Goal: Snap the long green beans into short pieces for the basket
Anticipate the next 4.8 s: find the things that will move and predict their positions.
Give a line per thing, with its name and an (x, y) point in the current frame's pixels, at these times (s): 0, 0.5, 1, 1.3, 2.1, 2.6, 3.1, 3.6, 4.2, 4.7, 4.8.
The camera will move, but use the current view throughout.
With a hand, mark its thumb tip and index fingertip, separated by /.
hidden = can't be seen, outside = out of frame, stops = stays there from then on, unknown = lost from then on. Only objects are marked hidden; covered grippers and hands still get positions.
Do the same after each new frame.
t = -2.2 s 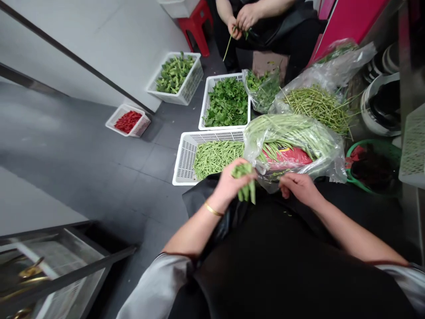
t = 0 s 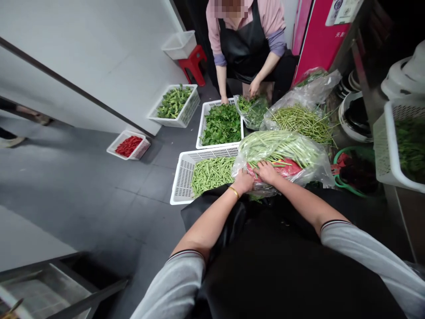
long green bean: hidden hidden hidden (274, 195) (267, 194) (262, 198) (258, 213) (262, 218) (248, 192) hidden hidden
left hand: (255, 185)/(254, 183) (267, 192)/(264, 190) (276, 206)/(275, 205) (268, 184)/(272, 191) (266, 203)/(272, 209) (269, 203)/(262, 195) (266, 212)/(269, 204) (268, 231)/(269, 223) (246, 183)/(243, 182) (250, 188)/(252, 189) (256, 190)/(257, 191)
right hand: (259, 171)/(256, 169) (288, 165)/(287, 162) (279, 168)/(282, 168) (278, 197)/(279, 205) (275, 182)/(269, 178) (263, 201)/(267, 203) (276, 202)/(273, 198) (272, 215)/(280, 224) (253, 206)/(258, 213) (287, 191)/(284, 187) (285, 169)/(284, 165)

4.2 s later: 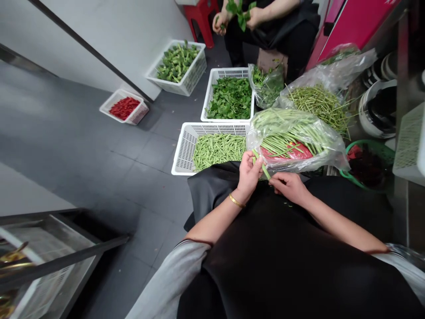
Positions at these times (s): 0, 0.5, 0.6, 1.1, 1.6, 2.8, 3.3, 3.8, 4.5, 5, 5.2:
bunch of short green bean pieces: hidden (260, 175) (261, 176) (269, 185) (256, 182) (269, 193) (256, 179) (257, 175) (272, 188) (256, 187) (263, 186)
long green bean: hidden hidden hidden (297, 162) (252, 164) (275, 187) hidden hidden hidden hidden hidden
long green bean: hidden hidden hidden hidden hidden hidden hidden hidden (283, 165) (263, 167) (270, 176)
left hand: (264, 158)/(258, 158) (265, 165)/(266, 166) (271, 167)/(270, 169) (284, 176)/(285, 169) (260, 166)/(262, 166) (282, 197)/(274, 198) (263, 165)/(265, 172) (269, 170)/(271, 168) (290, 189)/(283, 186) (271, 175)/(269, 174) (267, 168)/(268, 171)
right hand: (267, 182)/(270, 190) (296, 174)/(293, 170) (296, 152)/(295, 149) (296, 166)/(298, 171) (276, 189)/(276, 192) (287, 190)/(286, 183) (282, 187)/(286, 194) (281, 154)/(283, 155) (279, 195)/(279, 196) (276, 197)/(281, 204) (319, 173)/(305, 182)

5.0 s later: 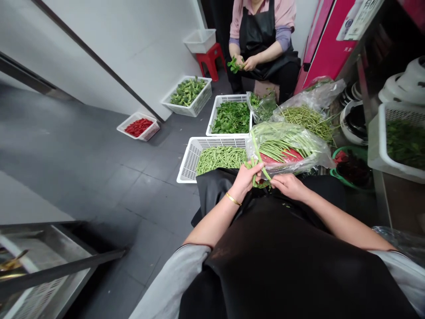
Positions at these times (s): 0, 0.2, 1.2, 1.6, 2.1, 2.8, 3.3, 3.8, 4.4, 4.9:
bunch of short green bean pieces: (254, 175) (260, 174) (265, 171) (264, 161) (256, 168) (263, 175) (257, 174) (264, 176) (255, 169) (259, 172)
long green bean: hidden hidden hidden hidden hidden (275, 158) (279, 161) (271, 181) hidden hidden
left hand: (265, 163)/(265, 165) (263, 158)/(264, 162) (275, 175)/(269, 175) (273, 161)/(270, 166) (266, 161)/(263, 165) (277, 169)/(275, 168) (268, 168)/(264, 171) (276, 177)/(274, 173) (260, 162)/(263, 163) (269, 162)/(269, 166)
right hand: (271, 181)/(276, 190) (300, 156)/(292, 167) (278, 172)/(275, 177) (274, 165)/(277, 174) (283, 157)/(287, 159) (280, 196)/(281, 198) (271, 173)/(274, 177) (282, 167)/(283, 173) (283, 184)/(280, 181) (281, 160)/(282, 162)

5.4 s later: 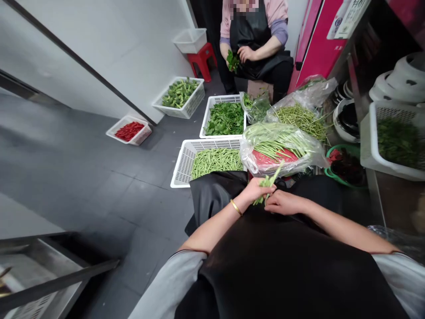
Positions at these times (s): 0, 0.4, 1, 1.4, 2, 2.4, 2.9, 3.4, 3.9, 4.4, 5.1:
bunch of short green bean pieces: (264, 189) (252, 185) (243, 182) (255, 184) (249, 174) (252, 176) (256, 183) (252, 195) (249, 180) (263, 183) (254, 176)
long green bean: (274, 177) (261, 168) (270, 181) (265, 183) hidden hidden hidden hidden hidden hidden hidden
long green bean: hidden hidden hidden hidden hidden hidden (266, 178) (264, 192) (263, 187) (265, 190) (262, 173)
left hand: (276, 188)/(273, 186) (262, 176)/(264, 178) (254, 172)/(254, 178) (268, 185)/(265, 182) (253, 172)/(258, 168) (262, 172)/(260, 172) (267, 174)/(266, 171) (263, 196)/(274, 194) (258, 172)/(256, 173) (274, 191)/(269, 186) (262, 174)/(263, 173)
right hand: (267, 204)/(276, 210) (272, 191)/(270, 182) (270, 179)/(272, 183) (268, 182)/(270, 184) (277, 177)/(281, 178) (277, 156)/(279, 157) (277, 184)/(277, 191) (279, 180)/(275, 172) (270, 180)/(268, 181) (275, 183)/(283, 189) (266, 168)/(270, 175)

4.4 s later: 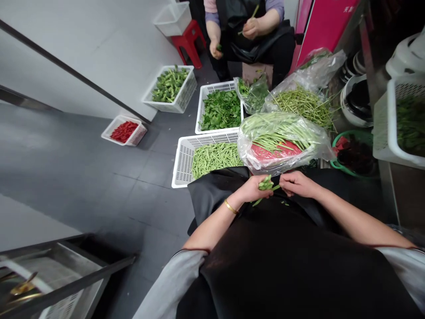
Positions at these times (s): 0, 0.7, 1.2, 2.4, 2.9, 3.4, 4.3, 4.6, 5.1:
bunch of short green bean pieces: (264, 186) (255, 178) (254, 178) (258, 176) (261, 191) (258, 180) (256, 177) (253, 176) (263, 188)
long green bean: (267, 194) (263, 173) (261, 180) hidden hidden hidden hidden hidden hidden
long green bean: hidden hidden hidden (265, 163) (275, 178) hidden hidden hidden hidden
long green bean: hidden hidden hidden hidden hidden hidden hidden (278, 146) (275, 171)
left hand: (277, 195)/(271, 188) (263, 175)/(264, 173) (262, 176)/(266, 176) (269, 167)/(267, 167) (277, 194)/(273, 187) (269, 179)/(263, 172) (262, 173)/(262, 167) (260, 171)/(259, 170) (272, 184)/(272, 182)
right hand: (277, 186)/(287, 191) (267, 169)/(272, 175) (268, 174)/(276, 180) (275, 185)/(276, 189) (273, 189)/(270, 182) (264, 192)/(269, 192) (287, 161)/(288, 161) (288, 152)/(292, 155) (272, 205)/(274, 210)

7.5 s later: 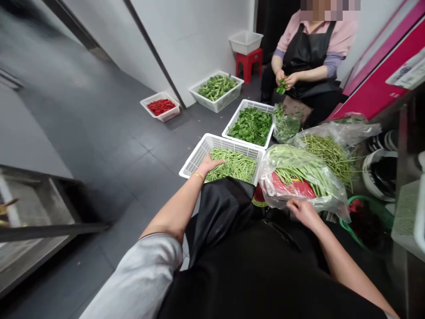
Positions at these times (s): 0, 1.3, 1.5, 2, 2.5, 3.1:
long green bean: hidden (301, 212) (294, 207) (285, 216) (277, 219) (265, 208)
left hand: (226, 159)/(218, 152) (301, 224)/(300, 224) (295, 213)/(291, 217) (302, 221)/(291, 215) (289, 211)/(282, 209) (282, 205)/(279, 201)
right hand: (288, 202)/(287, 205) (305, 211)/(296, 210) (296, 202)/(297, 208) (299, 216)/(294, 216) (294, 216)/(291, 221) (304, 192)/(303, 192)

